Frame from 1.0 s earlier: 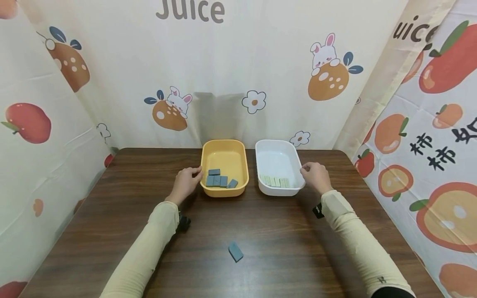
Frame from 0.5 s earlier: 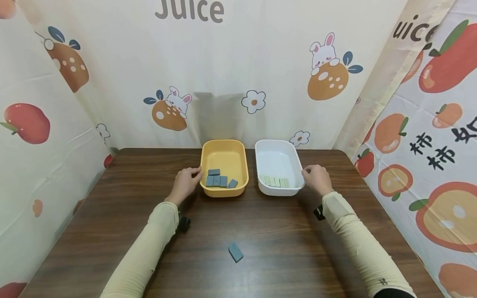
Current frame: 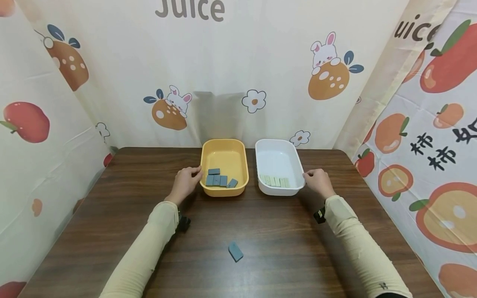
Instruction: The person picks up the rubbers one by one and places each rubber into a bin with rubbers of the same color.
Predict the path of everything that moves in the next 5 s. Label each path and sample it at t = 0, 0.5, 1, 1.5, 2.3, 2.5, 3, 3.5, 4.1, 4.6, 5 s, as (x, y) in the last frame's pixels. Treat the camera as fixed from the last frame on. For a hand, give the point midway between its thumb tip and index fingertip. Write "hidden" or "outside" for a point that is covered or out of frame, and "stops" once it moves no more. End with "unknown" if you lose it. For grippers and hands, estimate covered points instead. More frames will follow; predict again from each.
left hand: (201, 170) (201, 169) (200, 171) (203, 171) (211, 178) (214, 180) (221, 187) (228, 196) (235, 210) (240, 225) (244, 236)

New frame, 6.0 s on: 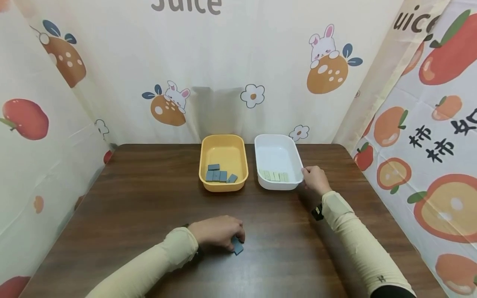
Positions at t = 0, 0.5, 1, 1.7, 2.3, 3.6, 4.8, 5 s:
blue-gray rubber eraser: (236, 245) (237, 244) (240, 241) (238, 220) (235, 210) (228, 184) (222, 169) (223, 167)
left hand: (237, 249) (236, 249) (240, 245) (241, 223) (237, 213) (229, 188) (224, 170) (225, 169)

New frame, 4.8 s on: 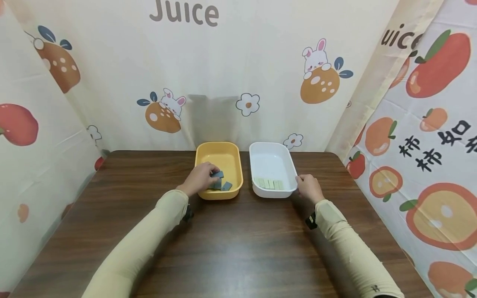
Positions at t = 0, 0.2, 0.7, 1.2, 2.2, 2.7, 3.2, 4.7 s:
left hand: (218, 177) (220, 175) (223, 174) (224, 174) (223, 175) (222, 175) (218, 171) (196, 168)

